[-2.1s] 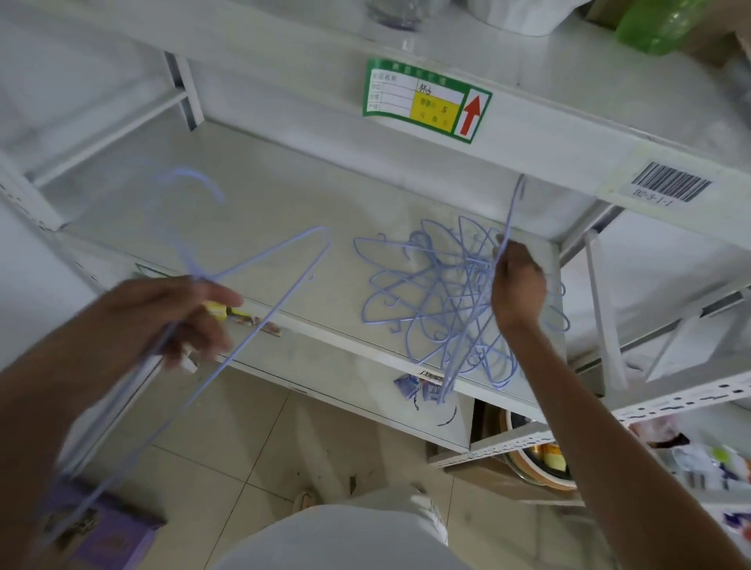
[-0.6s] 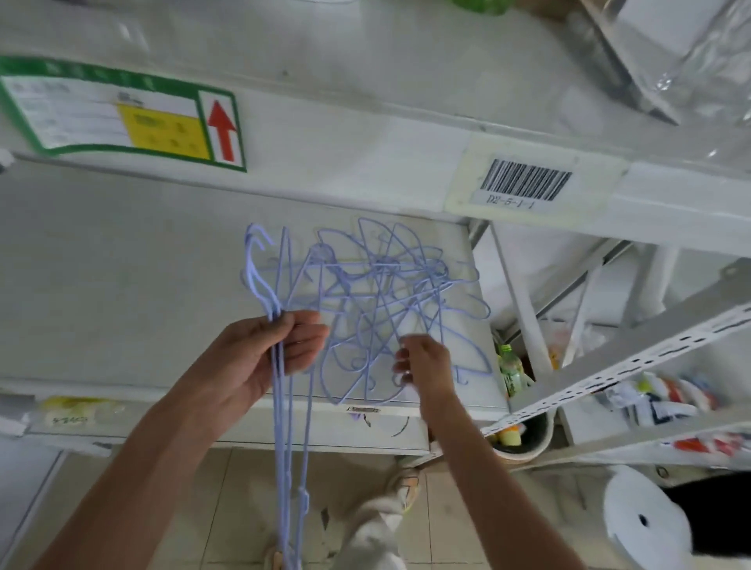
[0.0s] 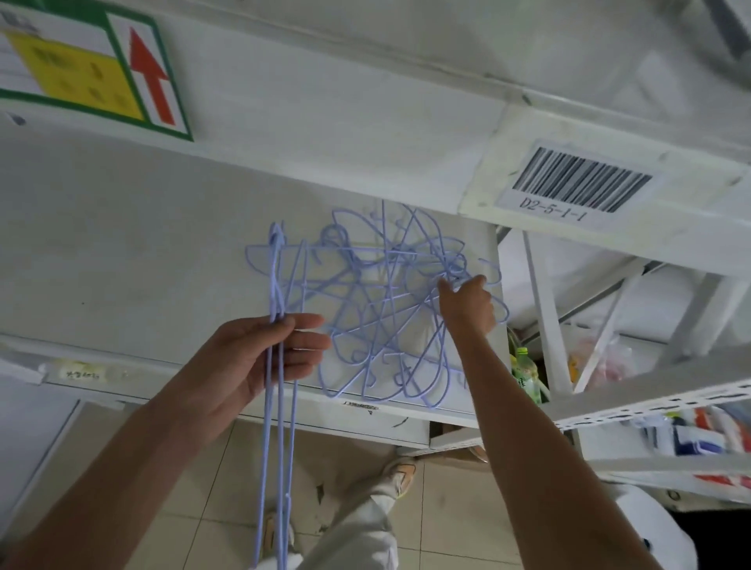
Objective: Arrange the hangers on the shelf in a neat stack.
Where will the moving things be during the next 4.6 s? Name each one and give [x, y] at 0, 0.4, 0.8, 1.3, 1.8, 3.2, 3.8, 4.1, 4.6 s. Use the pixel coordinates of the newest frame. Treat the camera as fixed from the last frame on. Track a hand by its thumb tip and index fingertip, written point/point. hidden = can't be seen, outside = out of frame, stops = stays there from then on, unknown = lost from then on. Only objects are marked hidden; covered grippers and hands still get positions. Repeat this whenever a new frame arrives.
stack of blue hangers: [279, 382] [277, 382] [259, 393] [246, 389] [230, 355] [286, 370] [292, 380] [301, 387] [297, 380]
blue plastic hanger: [432, 300] [442, 292] [369, 328] hidden hidden hidden hidden hidden hidden
blue plastic hanger: hidden hidden hidden hidden hidden hidden [426, 301] [411, 314] [320, 366]
left hand: [286, 320]/[317, 319] [286, 308]/[317, 304] [284, 313]/[311, 314] [264, 319]/[287, 314] [235, 300]/[264, 289] [293, 321]/[313, 322] [307, 320]/[330, 307] [321, 318]/[341, 310] [306, 327]/[329, 321]
right hand: [443, 280]/[466, 288] [454, 267]/[453, 274] [355, 288]/[355, 304] [233, 417]/[229, 433] [300, 397]/[283, 397] [305, 338]/[292, 330] [436, 315]/[436, 330] [424, 283]/[416, 295] [325, 353]/[312, 358]

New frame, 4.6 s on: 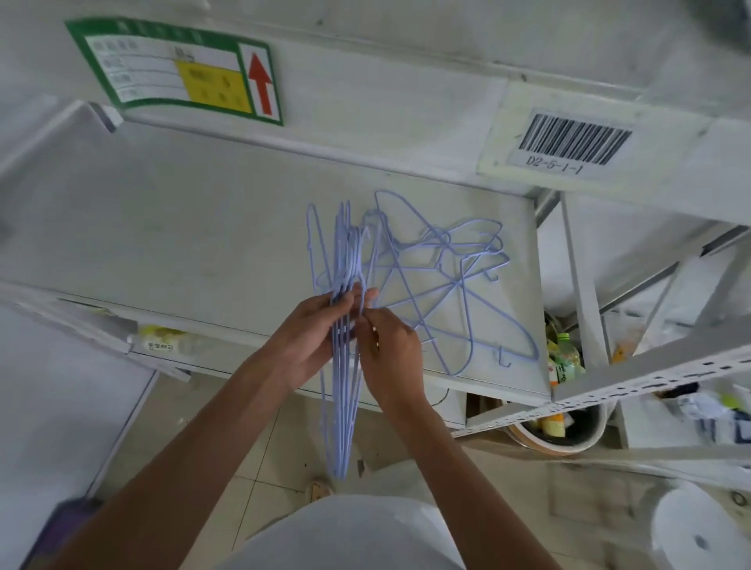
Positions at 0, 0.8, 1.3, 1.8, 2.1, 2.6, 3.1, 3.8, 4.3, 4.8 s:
stack of blue hangers: [344, 341] [344, 360] [326, 366] [329, 378] [329, 382] [338, 377] [330, 368] [321, 360] [369, 351] [363, 360]
left hand: [352, 294]/[371, 291] [341, 283]/[365, 296] [329, 296]/[349, 302] [332, 298]/[361, 314] [338, 303]/[365, 316] [329, 294]/[321, 327] [334, 286]/[357, 318] [336, 308]/[349, 308] [382, 300]/[397, 294] [381, 304]/[396, 300]
right hand: [368, 318]/[357, 323] [366, 322]/[331, 343] [353, 326]/[321, 340] [332, 339]/[319, 364] [332, 338]/[328, 367] [342, 337]/[325, 360] [337, 326]/[314, 347] [317, 381]/[301, 390] [370, 392]/[353, 416] [475, 267]/[487, 276]

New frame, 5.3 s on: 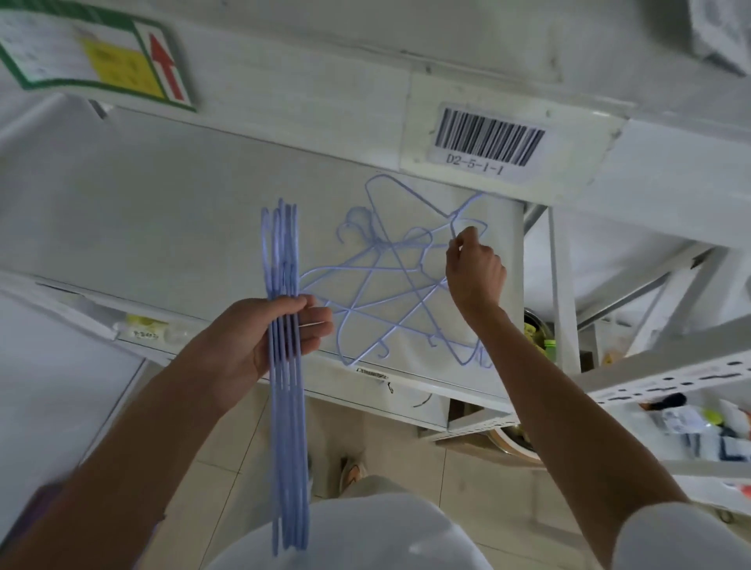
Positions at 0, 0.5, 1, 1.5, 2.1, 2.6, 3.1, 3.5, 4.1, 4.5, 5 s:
stack of blue hangers: [286, 370] [315, 356] [279, 365] [250, 383] [234, 390] [256, 376] [327, 348] [334, 347] [324, 335] [320, 327] [290, 324]
blue plastic hanger: [432, 264] [386, 292] hidden hidden hidden hidden hidden hidden hidden hidden hidden
pair of blue hangers: hidden [401, 286] [401, 286] [395, 278] [386, 286] [385, 279] [356, 349] hidden hidden hidden hidden
left hand: [299, 300]/[318, 304] [325, 287]/[341, 284] [298, 302]/[315, 298] [256, 320]/[283, 313] [238, 338]/[263, 331] [251, 304]/[273, 297] [330, 281]/[344, 279] [353, 293]/[359, 283] [341, 278]/[353, 272] [341, 267]/[352, 268] [300, 261]/[316, 256]
right hand: [460, 242]/[465, 249] [396, 270]/[392, 277] [412, 267]/[410, 270] [420, 254]/[427, 260] [395, 249]/[393, 237] [399, 248]/[408, 259] [342, 284]/[332, 281] [346, 298]/[350, 323] [324, 396]/[305, 406] [312, 435]/[307, 441] [389, 252]/[397, 234]

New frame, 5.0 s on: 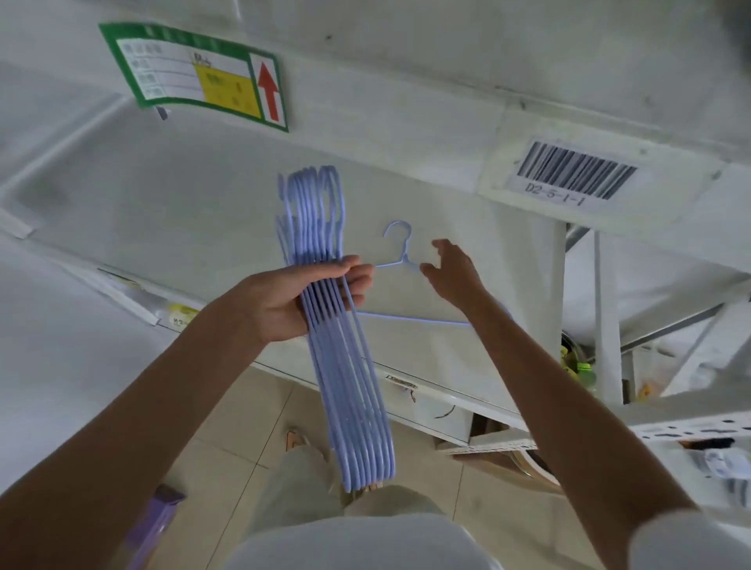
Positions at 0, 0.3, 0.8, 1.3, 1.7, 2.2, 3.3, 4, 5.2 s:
stack of blue hangers: [333, 329] [316, 345] [362, 358] [416, 351] [407, 314] [406, 274] [404, 300] [429, 290] [418, 294]
blue plastic hanger: [407, 291] [394, 309] [414, 347] hidden hidden hidden hidden hidden hidden
left hand: [349, 269]/[362, 265] [321, 283]/[342, 279] [363, 302]/[376, 298] [433, 306]/[450, 296] [419, 260]/[426, 243] [437, 251]/[444, 238] [377, 245]/[364, 268] [408, 241]/[390, 265] [385, 261]/[374, 278]
right hand: [428, 264]/[437, 246] [415, 282]/[424, 280] [406, 299]/[398, 307] [415, 337]/[417, 350] [415, 380]/[408, 390] [455, 318]/[446, 331] [457, 331]/[453, 345] [478, 271]/[475, 293] [483, 285]/[479, 300]

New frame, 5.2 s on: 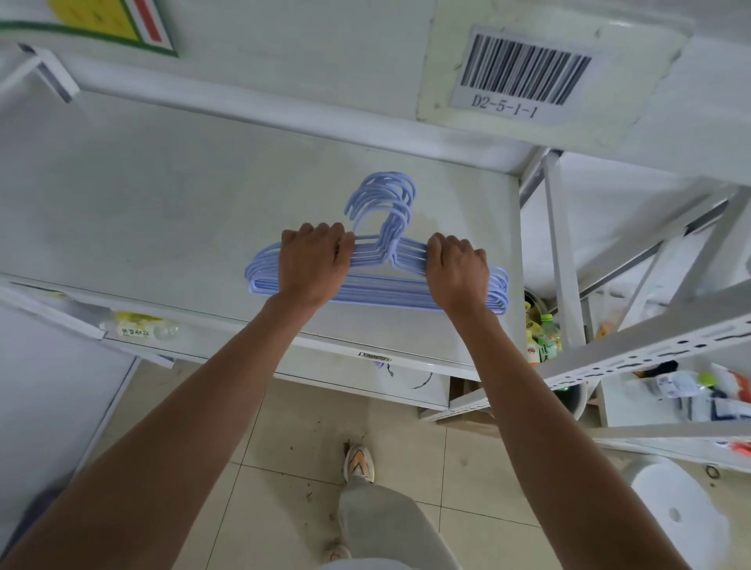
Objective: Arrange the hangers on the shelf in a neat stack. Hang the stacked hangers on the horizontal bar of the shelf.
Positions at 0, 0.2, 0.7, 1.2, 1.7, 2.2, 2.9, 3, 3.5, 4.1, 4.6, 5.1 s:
stack of blue hangers: [380, 264] [382, 263] [381, 267] [377, 269] [380, 267] [328, 329] outside outside outside [32, 483] outside [3, 270]
left hand: [341, 234]/[331, 253] [358, 239]/[343, 251] [354, 245]/[351, 245] [347, 250]/[338, 254] [307, 243]/[300, 274] [253, 316]/[233, 352] outside outside outside outside outside outside
right hand: [445, 247]/[443, 263] [436, 243]/[434, 256] [427, 245]/[421, 240] [467, 268]/[464, 279] [449, 260]/[459, 270] [386, 308]/[399, 289] outside/[255, 525] outside/[250, 513] [133, 513]/[202, 460] [68, 417]/[149, 396] [26, 318]/[102, 319] [45, 228]/[98, 241]

